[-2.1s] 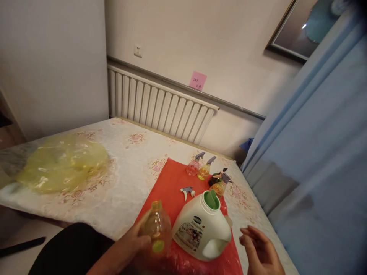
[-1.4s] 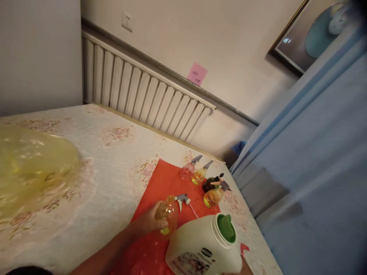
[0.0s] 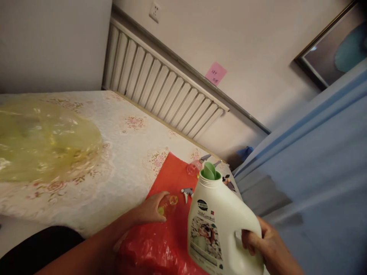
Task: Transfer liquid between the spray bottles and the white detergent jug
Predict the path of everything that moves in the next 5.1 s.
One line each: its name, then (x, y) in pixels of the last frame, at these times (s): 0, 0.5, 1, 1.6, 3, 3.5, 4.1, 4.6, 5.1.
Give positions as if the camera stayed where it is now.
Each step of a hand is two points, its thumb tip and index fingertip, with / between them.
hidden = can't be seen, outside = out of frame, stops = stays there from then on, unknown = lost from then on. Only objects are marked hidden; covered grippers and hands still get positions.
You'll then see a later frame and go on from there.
white detergent jug with green spout: (221, 228) (229, 240) (234, 248) (237, 250) (238, 247) stops
translucent amber spray bottle with yellow sticker: (167, 206) (168, 207) (170, 212) (170, 218) stops
left hand: (164, 219)/(171, 195) (166, 220)/(172, 194) (165, 227)/(174, 198) (165, 233)/(176, 206) (166, 235)/(176, 207) stops
right hand: (243, 237)/(240, 236) (253, 235)/(238, 217) (245, 235)/(232, 216) (245, 238)/(231, 218) (242, 233)/(229, 216) (241, 232)/(228, 215) stops

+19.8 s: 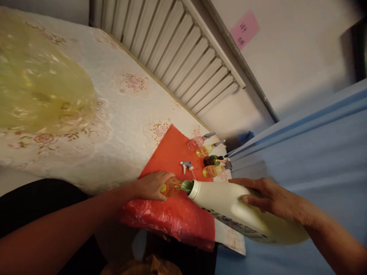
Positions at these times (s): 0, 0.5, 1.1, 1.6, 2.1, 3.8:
white detergent jug with green spout: (242, 209) (241, 212) (229, 205) (207, 163) (190, 138) (183, 145)
right hand: (242, 198)/(229, 182) (242, 201)/(229, 186) (242, 200)/(245, 202) (223, 170)/(222, 164) (197, 146)/(199, 143) (181, 163)/(183, 160)

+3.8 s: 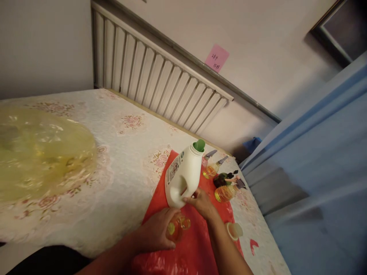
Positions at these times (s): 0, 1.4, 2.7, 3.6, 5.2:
translucent amber spray bottle with yellow sticker: (176, 227) hidden (183, 234) (183, 233) (186, 237)
grey and white spray trigger head with tube: (195, 194) (195, 194) (249, 202) (221, 214) (202, 232)
right hand: (184, 198)/(187, 193) (187, 204)/(186, 197) (236, 200)/(235, 194) (210, 213)/(210, 199) (197, 237)/(197, 227)

